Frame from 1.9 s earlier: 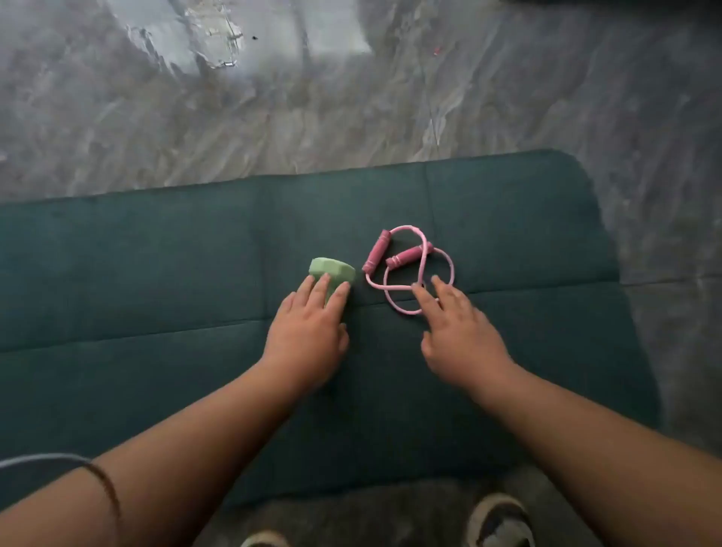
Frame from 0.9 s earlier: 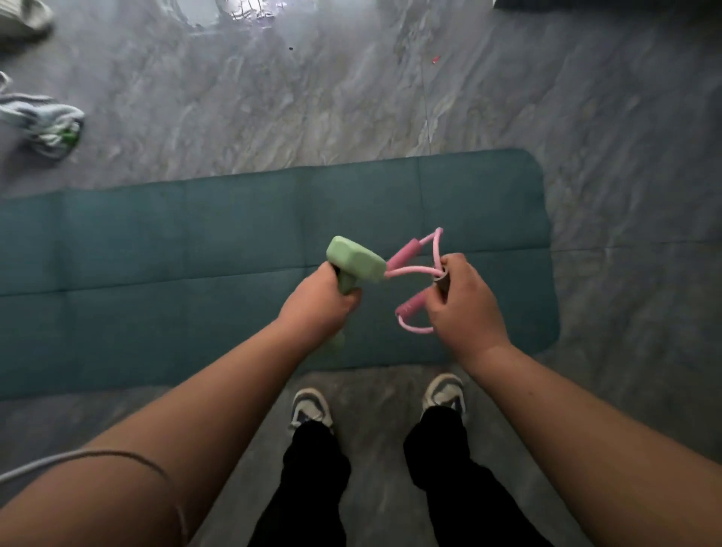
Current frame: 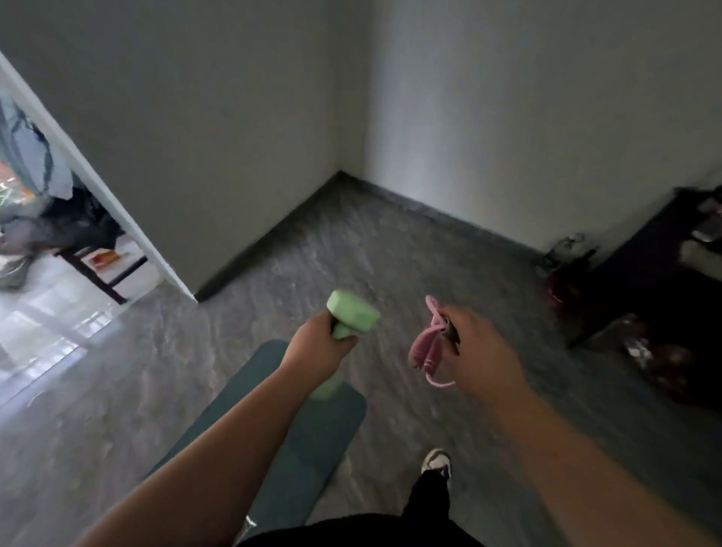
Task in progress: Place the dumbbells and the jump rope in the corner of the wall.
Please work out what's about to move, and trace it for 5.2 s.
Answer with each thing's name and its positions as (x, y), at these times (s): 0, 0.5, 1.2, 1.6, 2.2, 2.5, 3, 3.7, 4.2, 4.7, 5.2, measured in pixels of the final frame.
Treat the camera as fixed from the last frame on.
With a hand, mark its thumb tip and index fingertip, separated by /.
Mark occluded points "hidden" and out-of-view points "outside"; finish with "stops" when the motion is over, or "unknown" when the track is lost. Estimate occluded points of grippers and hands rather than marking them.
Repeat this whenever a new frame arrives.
green dumbbell: (340, 335) (476, 222) (449, 115) (450, 98) (431, 159) (422, 193) (419, 198) (424, 204) (423, 201) (420, 199) (421, 182)
pink jump rope: (431, 343) (565, 237) (501, 117) (488, 118) (456, 175) (444, 203) (438, 208) (441, 223) (443, 214) stops
left hand: (355, 336)/(346, 328) (480, 219)/(472, 219) (452, 126)/(448, 124) (451, 112)/(449, 112) (430, 172)/(428, 171) (419, 204)/(421, 202) (415, 207)/(418, 205) (421, 214)/(427, 212) (418, 215)/(424, 214) (408, 215)/(416, 208) (409, 198)/(413, 193)
right hand: (443, 334)/(428, 314) (574, 225)/(572, 205) (508, 105)/(496, 117) (495, 113)/(492, 109) (459, 177)/(459, 176) (445, 207)/(445, 205) (441, 209)/(440, 206) (447, 224)/(451, 225) (428, 218)/(430, 212) (423, 217)/(427, 212) (428, 206)/(431, 203)

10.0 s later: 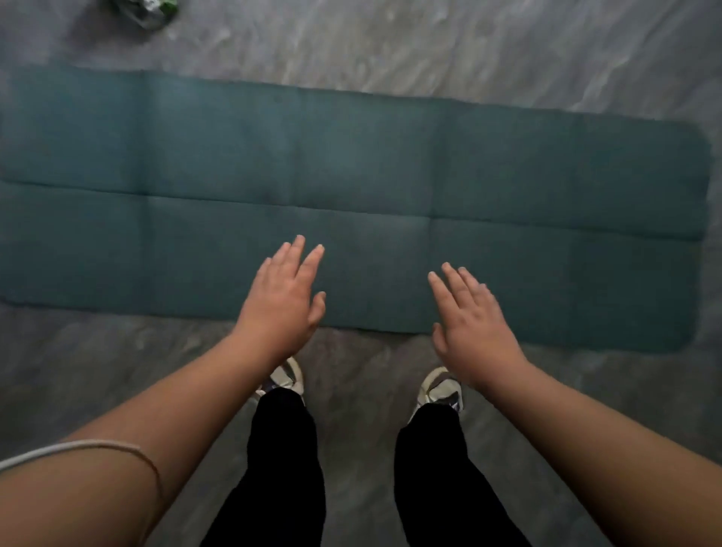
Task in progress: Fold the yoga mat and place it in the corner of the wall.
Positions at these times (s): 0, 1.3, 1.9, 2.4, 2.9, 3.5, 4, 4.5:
green yoga mat: (355, 211) (352, 201) (345, 163) (361, 155) (369, 163) (384, 164) (438, 168) (457, 171)
left hand: (321, 296)/(315, 248) (331, 264)/(359, 245) (327, 162)/(344, 139) (348, 180)/(352, 151) (350, 184)/(349, 158) (402, 175)/(410, 143) (494, 212)/(513, 183) (500, 217)/(516, 191)
right hand: (439, 330)/(435, 276) (405, 270)/(388, 245) (390, 226)/(388, 193) (387, 183)/(392, 154) (392, 196)/(397, 171) (443, 195)/(451, 166) (534, 217)/(555, 203) (589, 216)/(599, 232)

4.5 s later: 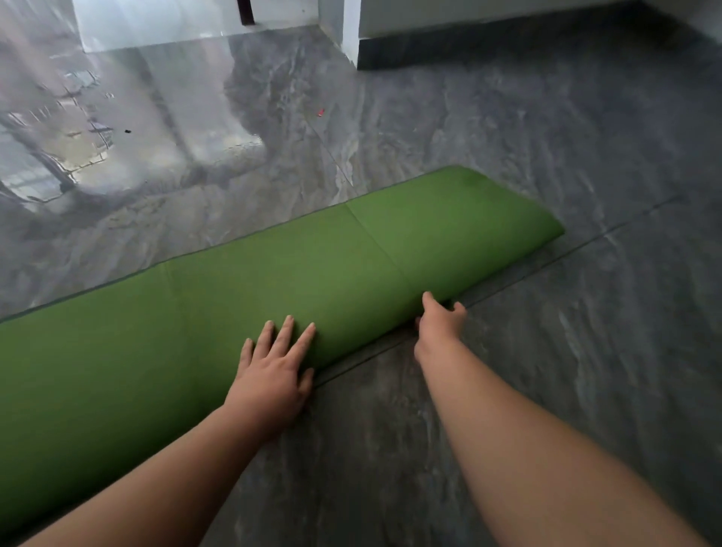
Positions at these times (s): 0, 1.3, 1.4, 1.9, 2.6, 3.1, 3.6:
green yoga mat: (259, 321) (99, 394) (78, 405) (42, 415) (41, 417) outside outside
left hand: (314, 364)/(311, 318) (210, 457)/(209, 389) (195, 462)/(192, 394) (138, 467)/(127, 403) (127, 469)/(119, 402) outside outside
right hand: (424, 293)/(452, 301) (303, 344)/(300, 303) (254, 371)/(248, 324) (229, 406)/(218, 366) (244, 401)/(213, 363) (122, 363)/(110, 302) outside

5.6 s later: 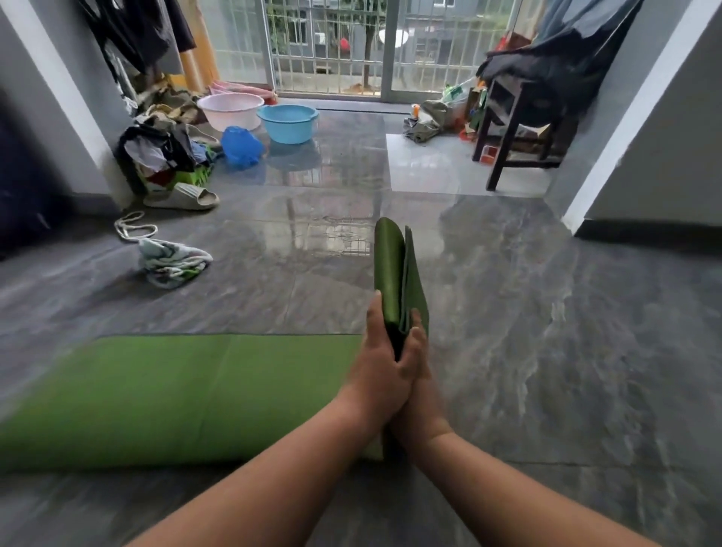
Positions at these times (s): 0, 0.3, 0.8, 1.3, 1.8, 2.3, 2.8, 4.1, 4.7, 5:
green yoga mat: (305, 372) (243, 369) (228, 384) (229, 395) (225, 396) (221, 367) (315, 326) (358, 292) (339, 431) (363, 473)
left hand: (417, 327)/(382, 290) (288, 350)/(261, 313) (211, 425)/(195, 396) (189, 451)/(191, 438) (151, 464)/(165, 428) (178, 414)/(174, 370) (330, 353)/(306, 316) (294, 230)/(326, 246) (274, 470)/(273, 539) (268, 508)/(260, 521)
right hand: (398, 358)/(415, 318) (304, 389)/(293, 329) (246, 436)/(228, 391) (245, 459)/(239, 417) (242, 451)/(240, 417) (260, 401)/(270, 364) (343, 369)/(360, 337) (428, 330)/(430, 285) (415, 515)/(405, 475) outside

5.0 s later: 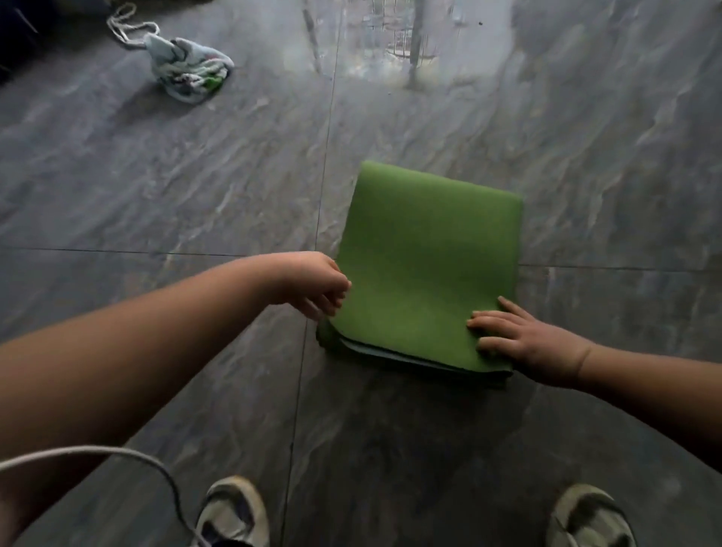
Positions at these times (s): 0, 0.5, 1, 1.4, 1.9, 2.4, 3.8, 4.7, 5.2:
green yoga mat: (426, 271) (428, 278) (427, 283) (425, 289) (421, 293) (421, 292) (422, 287) (433, 285) (542, 269)
left hand: (345, 287)/(339, 298) (380, 270)/(354, 235) (371, 273)/(353, 255) (377, 271)/(371, 236) (400, 238)/(399, 192) (406, 238)/(399, 196) (357, 268)/(339, 264) (366, 274)/(344, 240) (395, 253)/(378, 203)
right hand: (511, 354)/(476, 340) (467, 261)/(475, 222) (478, 275)/(493, 241) (478, 296)/(494, 263) (452, 247)/(470, 201) (454, 246)/(469, 208) (470, 291)/(499, 294) (493, 291)/(528, 266) (687, 271)/(706, 219)

